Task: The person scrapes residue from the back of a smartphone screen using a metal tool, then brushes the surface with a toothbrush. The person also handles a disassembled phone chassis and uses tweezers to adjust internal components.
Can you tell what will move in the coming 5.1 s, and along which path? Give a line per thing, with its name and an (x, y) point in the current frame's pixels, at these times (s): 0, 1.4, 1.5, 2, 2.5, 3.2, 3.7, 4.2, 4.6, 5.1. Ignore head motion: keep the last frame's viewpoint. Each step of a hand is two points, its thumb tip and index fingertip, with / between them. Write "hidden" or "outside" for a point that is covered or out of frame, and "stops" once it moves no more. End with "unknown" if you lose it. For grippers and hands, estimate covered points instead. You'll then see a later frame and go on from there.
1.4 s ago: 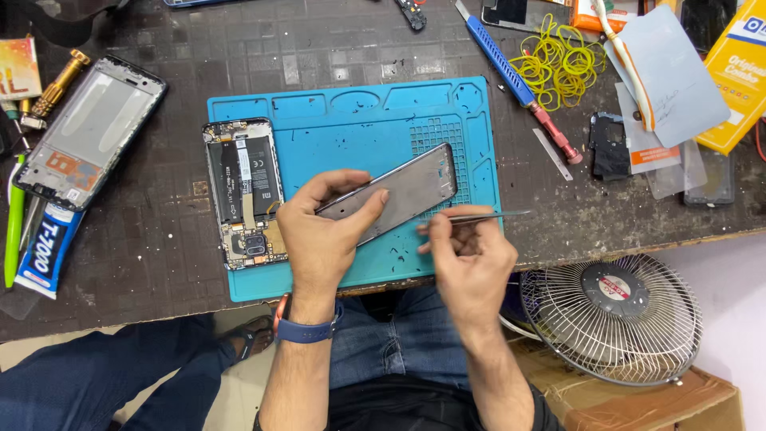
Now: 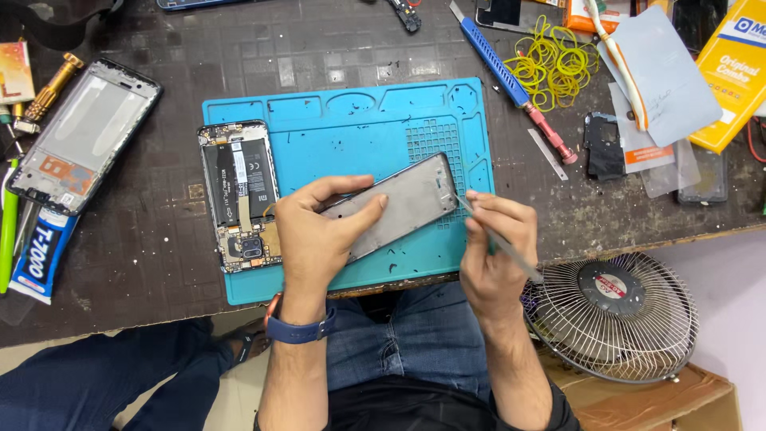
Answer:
grey phone screen frame with black rim: (383, 211) (350, 231) stops
metal tweezers: (500, 241) (488, 232) (483, 237) (461, 272) (458, 262) (461, 258) (459, 252) (456, 223) (469, 262) (466, 264)
left hand: (380, 199)/(368, 179) (419, 250)/(371, 181) stops
right hand: (469, 213)/(479, 208) (460, 229)/(461, 213) (452, 232)/(458, 219) (431, 245)/(438, 236) (432, 236)/(435, 229) (434, 238)/(436, 229) (431, 231)/(433, 223) (427, 202)/(434, 197) (438, 243)/(445, 237) (434, 244)/(443, 240)

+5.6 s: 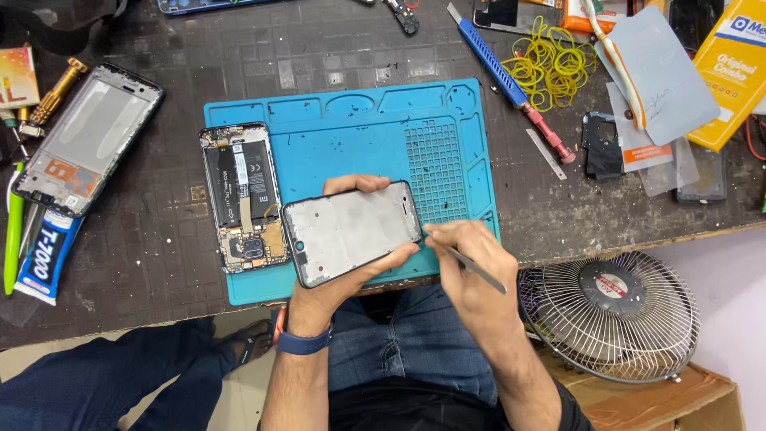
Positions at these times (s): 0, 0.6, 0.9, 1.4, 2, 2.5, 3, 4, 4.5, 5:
grey phone screen frame with black rim: (352, 232) (344, 219) (376, 213) (379, 215) (369, 224) (374, 233) (373, 235) (372, 233) stops
metal tweezers: (466, 262) (507, 230) (511, 233) (512, 225) (517, 221) (453, 256) (454, 254) (450, 271) (452, 270) (442, 275)
left hand: (417, 251)/(375, 187) (417, 263)/(368, 189) (411, 252)/(357, 180) (374, 229)/(360, 197) (375, 208)/(330, 172) (381, 206)/(356, 204) (376, 203)/(356, 204) (375, 202)/(353, 205) (375, 196)/(356, 197) (375, 195)/(357, 198)
right hand: (432, 240)/(440, 234) (457, 213)/(471, 207) (475, 216)/(485, 205) (483, 211)/(493, 202) (488, 210)/(503, 205) (418, 243)/(433, 231) (419, 242)/(434, 232) (414, 250)/(430, 245) (416, 251)/(434, 248) (413, 249)/(426, 248)

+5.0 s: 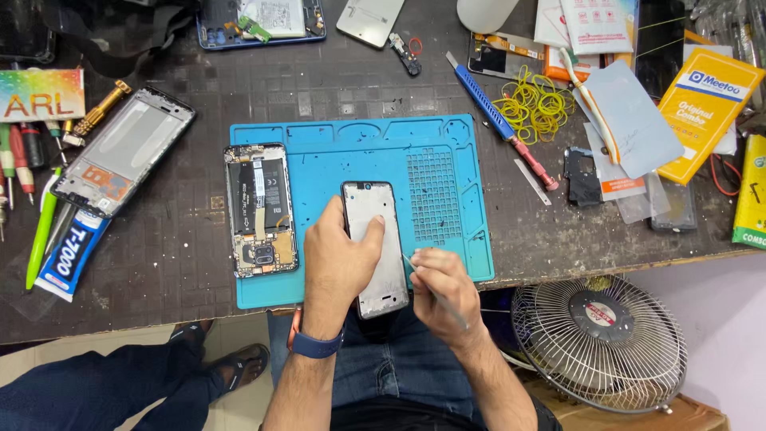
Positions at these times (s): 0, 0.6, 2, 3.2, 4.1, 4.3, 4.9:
metal tweezers: (437, 295) (432, 286) (434, 273) (439, 266) (453, 244) (428, 197) (399, 202)
left hand: (377, 218)/(360, 221) (378, 212)/(359, 213) (376, 213)/(359, 216) (375, 215)/(357, 216) (375, 217)/(359, 216) (374, 217)/(360, 214) (375, 220)/(364, 200)
right hand: (410, 270)/(423, 268) (413, 267)/(417, 262) (419, 267)/(418, 258) (415, 258)/(416, 251) (436, 238)/(434, 235) (423, 217)/(421, 204) (391, 207)/(396, 205)

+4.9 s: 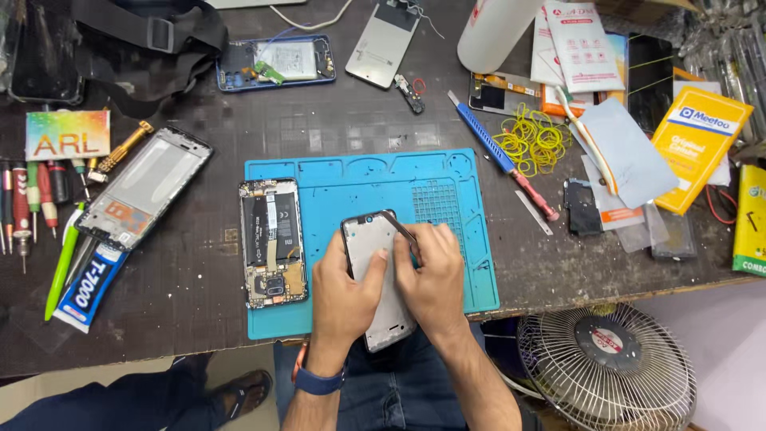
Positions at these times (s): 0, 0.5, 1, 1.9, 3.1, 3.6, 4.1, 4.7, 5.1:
grey phone screen frame with black rim: (379, 279) (380, 280) (379, 279) (378, 278) (378, 280) (375, 280) (380, 283) (379, 280) (399, 249)
metal tweezers: (405, 233) (420, 228) (407, 218) (443, 210) (427, 228) (422, 231) (429, 227) (435, 226) (465, 204)
left hand: (381, 251)/(371, 231) (382, 253)/(372, 229) (382, 252)/(372, 230) (381, 249)/(369, 229) (384, 255)/(375, 231) (383, 256)/(376, 232) (390, 264)/(385, 237) (384, 264)/(374, 245) (358, 271)/(360, 225)
right hand: (396, 238)/(401, 236) (400, 236)/(411, 235) (396, 233)/(411, 233) (445, 222)/(426, 228) (404, 239)/(410, 231) (403, 240)/(410, 238) (408, 241)/(411, 243) (411, 239)/(415, 244) (449, 219)/(442, 222)

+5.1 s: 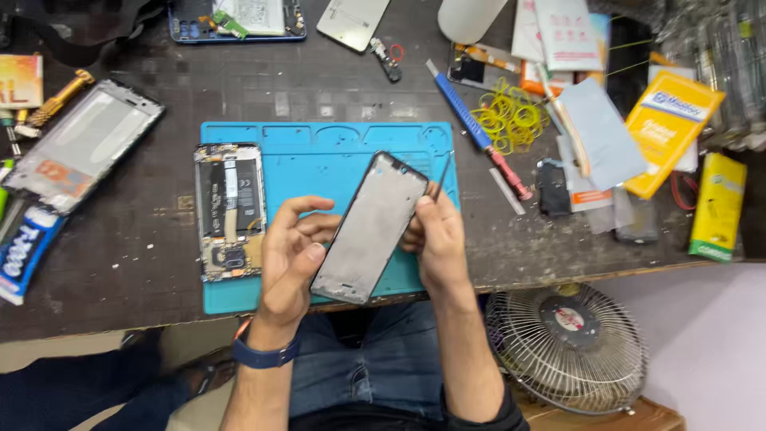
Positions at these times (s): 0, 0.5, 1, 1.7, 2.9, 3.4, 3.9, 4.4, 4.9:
grey phone screen frame with black rim: (369, 227) (323, 262) (298, 261) (313, 257) (310, 258) (311, 255) (310, 256) (308, 257) (312, 239)
metal tweezers: (440, 183) (389, 202) (443, 200) (424, 228) (414, 218) (411, 228) (416, 222) (413, 221) (419, 221)
left hand: (321, 253)/(327, 202) (389, 300)/(318, 186) (323, 266)/(318, 211) (333, 266)/(337, 217) (339, 263)/(334, 220) (350, 251)/(333, 222) (342, 251)/(333, 222) (341, 250)/(330, 221) (340, 244)/(338, 214)
right hand: (423, 199)/(415, 202) (386, 228)/(373, 232) (435, 212)/(424, 207) (397, 230)/(401, 221) (390, 226)/(392, 219) (386, 227)/(386, 221) (388, 227)/(391, 222) (385, 227)/(386, 221) (387, 220)/(388, 213)

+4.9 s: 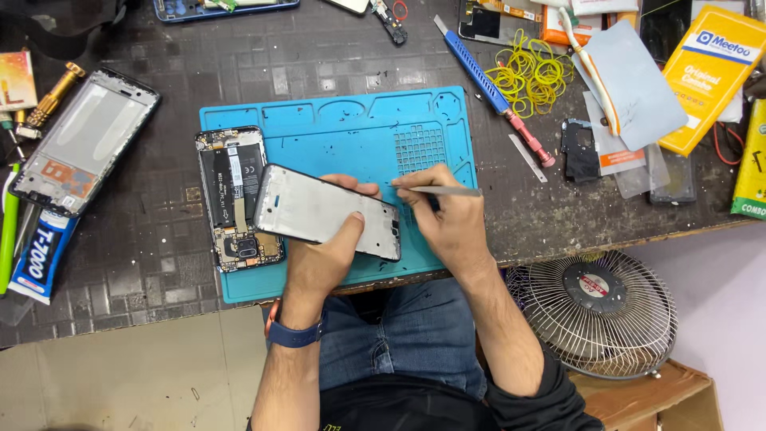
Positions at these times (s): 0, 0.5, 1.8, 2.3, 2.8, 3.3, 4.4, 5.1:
grey phone screen frame with black rim: (328, 214) (328, 194) (345, 206) (347, 205) (347, 205) (349, 203) (350, 205) (358, 238)
metal tweezers: (437, 189) (461, 171) (447, 220) (438, 267) (438, 256) (437, 244) (441, 220) (511, 191)
left hand: (357, 218)/(353, 187) (357, 207)/(346, 192) (359, 204)/(342, 191) (361, 201)/(345, 185) (361, 203)/(344, 187) (363, 199)/(346, 182) (361, 201)/(347, 187) (369, 239)/(369, 214)
right hand: (403, 190)/(405, 183) (428, 182)/(434, 172) (424, 230)/(424, 225) (412, 249)/(411, 241) (411, 245)/(413, 237) (410, 234)/(411, 226) (429, 225)/(431, 207) (495, 204)/(498, 193)

